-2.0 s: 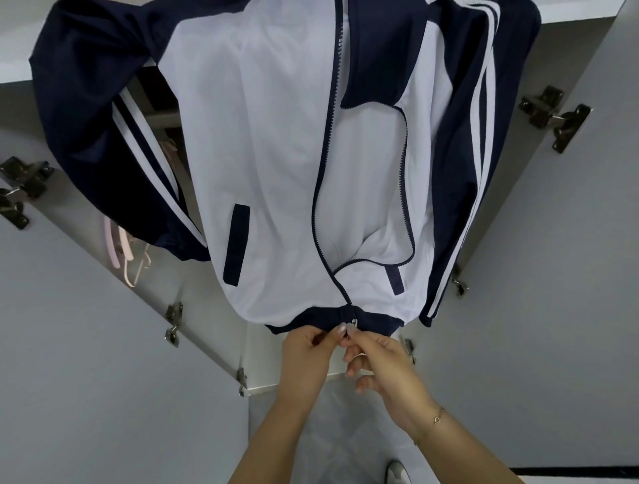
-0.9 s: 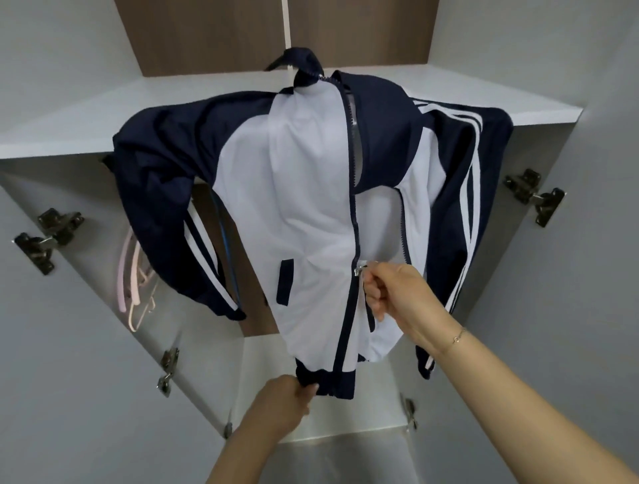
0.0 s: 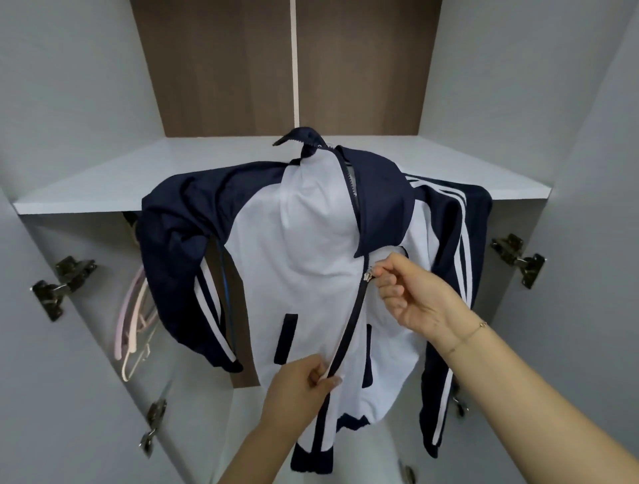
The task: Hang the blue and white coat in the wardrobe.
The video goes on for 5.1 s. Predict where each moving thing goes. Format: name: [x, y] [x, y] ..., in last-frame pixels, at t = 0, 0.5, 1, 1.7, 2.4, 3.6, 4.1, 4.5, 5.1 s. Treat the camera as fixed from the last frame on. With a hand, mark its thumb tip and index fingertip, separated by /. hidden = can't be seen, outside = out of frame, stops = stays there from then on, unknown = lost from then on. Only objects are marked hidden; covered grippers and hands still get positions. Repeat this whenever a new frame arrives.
navy blue and white jacket: [321, 284] [325, 264] [333, 277] [361, 278] [373, 306] [358, 462] [373, 454] [383, 473] [362, 458]
white hanger: hidden hidden [354, 157] [339, 192] [326, 222] [405, 366] [403, 365] [391, 385] [411, 354]
left hand: [339, 375]/[314, 384] [384, 281]/[370, 281] [360, 280]/[342, 302] [357, 283]/[346, 282] [356, 271]/[357, 269] [262, 395]/[271, 406] [269, 414]/[277, 361] [352, 399]/[323, 415] [370, 359]/[343, 380]
right hand: [372, 263]/[377, 270] [378, 227]/[372, 239] [375, 171]/[371, 180] [395, 97]/[386, 97] [395, 151]/[385, 158] [425, 299]/[416, 316] [418, 286]/[410, 309] [377, 315]/[373, 337] [426, 393]/[421, 372]

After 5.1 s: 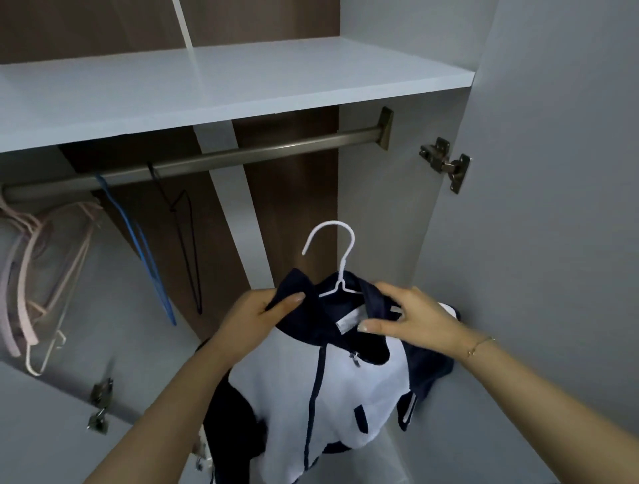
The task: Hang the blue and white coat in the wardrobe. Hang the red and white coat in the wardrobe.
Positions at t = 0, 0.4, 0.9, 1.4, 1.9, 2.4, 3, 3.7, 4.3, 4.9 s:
navy blue and white jacket: [324, 379] [355, 344] [351, 269] [347, 258] [360, 249] [360, 249] [360, 249] [360, 249] hidden hidden
white hanger: [340, 283] [356, 245] [345, 170] [358, 167] [364, 165] [364, 165] [364, 165] hidden hidden hidden
left hand: [300, 297]/[278, 323] [293, 244]/[290, 239] [296, 240]/[295, 227] [305, 242]/[307, 228] [301, 255]/[300, 239] [293, 365]/[284, 341] outside unknown
right hand: [358, 319]/[357, 298] [379, 255]/[390, 282] [347, 180]/[345, 190] [361, 207]/[360, 201] [330, 254]/[321, 242] [340, 340]/[327, 336] outside unknown

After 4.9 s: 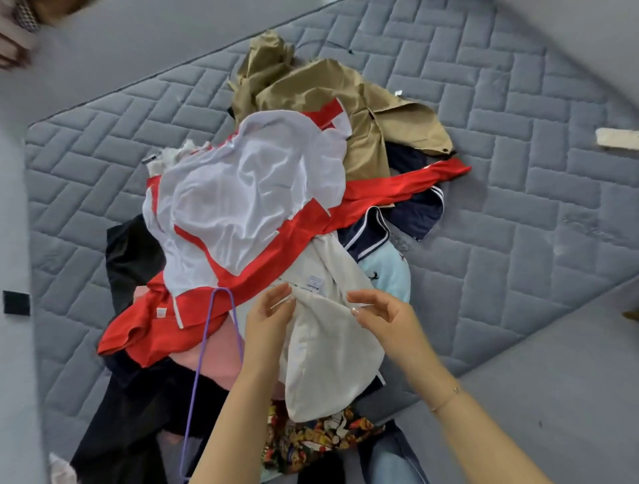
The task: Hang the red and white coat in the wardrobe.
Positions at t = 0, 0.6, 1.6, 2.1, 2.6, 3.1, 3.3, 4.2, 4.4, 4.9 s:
red and white jacket: [255, 200] [249, 199] [245, 164] [399, 185] [416, 277] [522, 239] [612, 260] hidden hidden hidden
left hand: [293, 299]/[289, 283] [269, 269]/[258, 258] [343, 87]/[344, 98] outside unknown
right hand: [351, 308]/[347, 295] [309, 272]/[304, 261] [358, 177]/[350, 156] unknown

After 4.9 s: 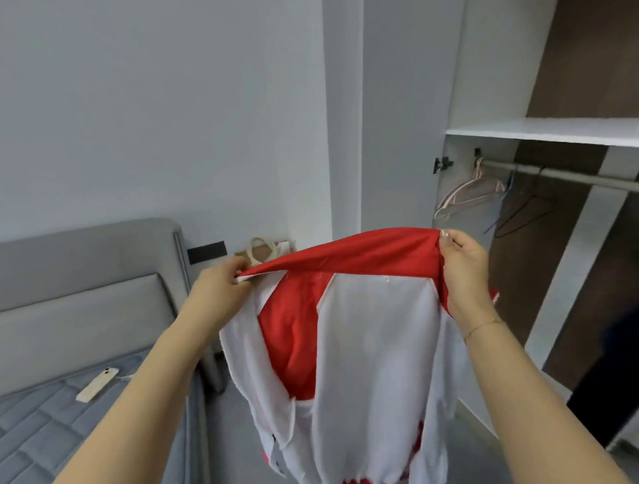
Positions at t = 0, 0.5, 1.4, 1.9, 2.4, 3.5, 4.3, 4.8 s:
red and white jacket: [354, 354] [420, 304] [448, 234] [459, 214] [455, 223] [428, 252] [444, 238] [452, 250]
dark purple wire hanger: [524, 212] [524, 212] [524, 212] [524, 212] [529, 210] [512, 232] [481, 265] [487, 243]
left hand: [257, 271]/[258, 281] [387, 238]/[388, 243] [448, 191]/[453, 199] [459, 189]/[464, 198] [466, 190]/[471, 198] [453, 200]/[458, 216] [453, 205]/[478, 198] [446, 224]/[463, 220]
right hand: [442, 235]/[429, 237] [499, 244]/[492, 241] [506, 241]/[499, 244] [498, 209]/[499, 222] [513, 221]/[512, 218] [490, 255]/[482, 250] [474, 285]/[464, 288] [477, 250]/[466, 270]

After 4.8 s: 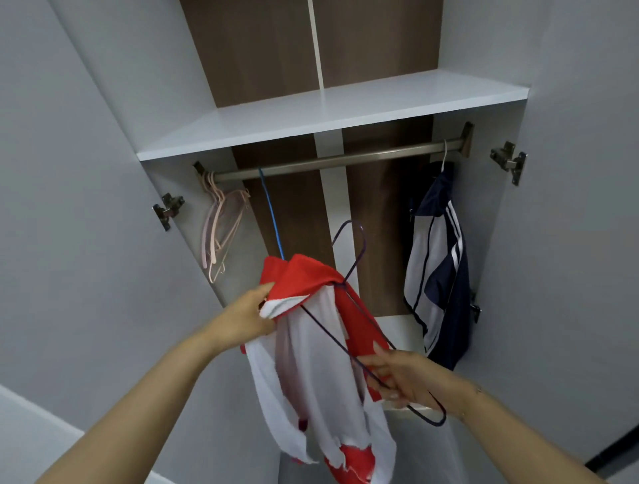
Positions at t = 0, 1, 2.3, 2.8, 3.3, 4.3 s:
red and white jacket: [319, 364] [285, 365] [305, 356] [309, 349] [318, 249] [338, 128]
dark purple wire hanger: [341, 309] [267, 255] [288, 293] [283, 263] [303, 126] [322, 59]
left hand: [273, 325]/[290, 301] [251, 231]/[253, 252] [275, 278]/[264, 289] [263, 244]/[273, 254] [283, 96]/[287, 119] [316, 50]/[306, 55]
right hand: [368, 351]/[354, 374] [336, 337]/[339, 311] [360, 252]/[368, 260] [363, 264]/[362, 238] [343, 112]/[349, 107] [348, 52]/[354, 57]

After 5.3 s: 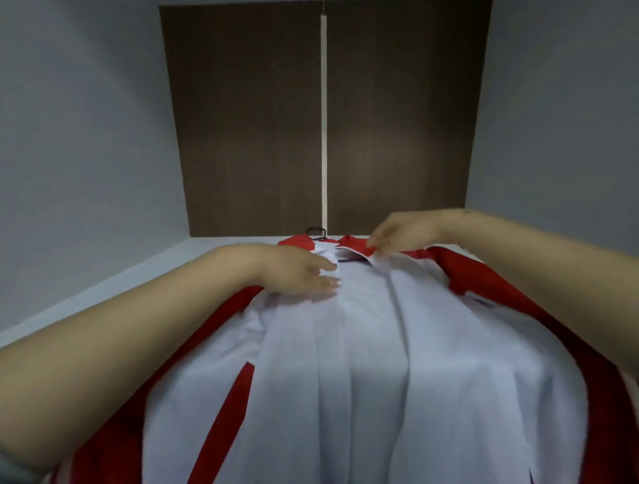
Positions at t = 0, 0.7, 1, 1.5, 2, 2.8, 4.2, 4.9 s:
red and white jacket: [344, 359] [338, 373] [338, 373] [338, 373] [336, 420] [339, 452] [340, 440] [340, 445]
left hand: [343, 281]/[336, 272] outside outside outside outside outside outside outside
right hand: [376, 254]/[369, 251] outside outside outside outside outside outside outside

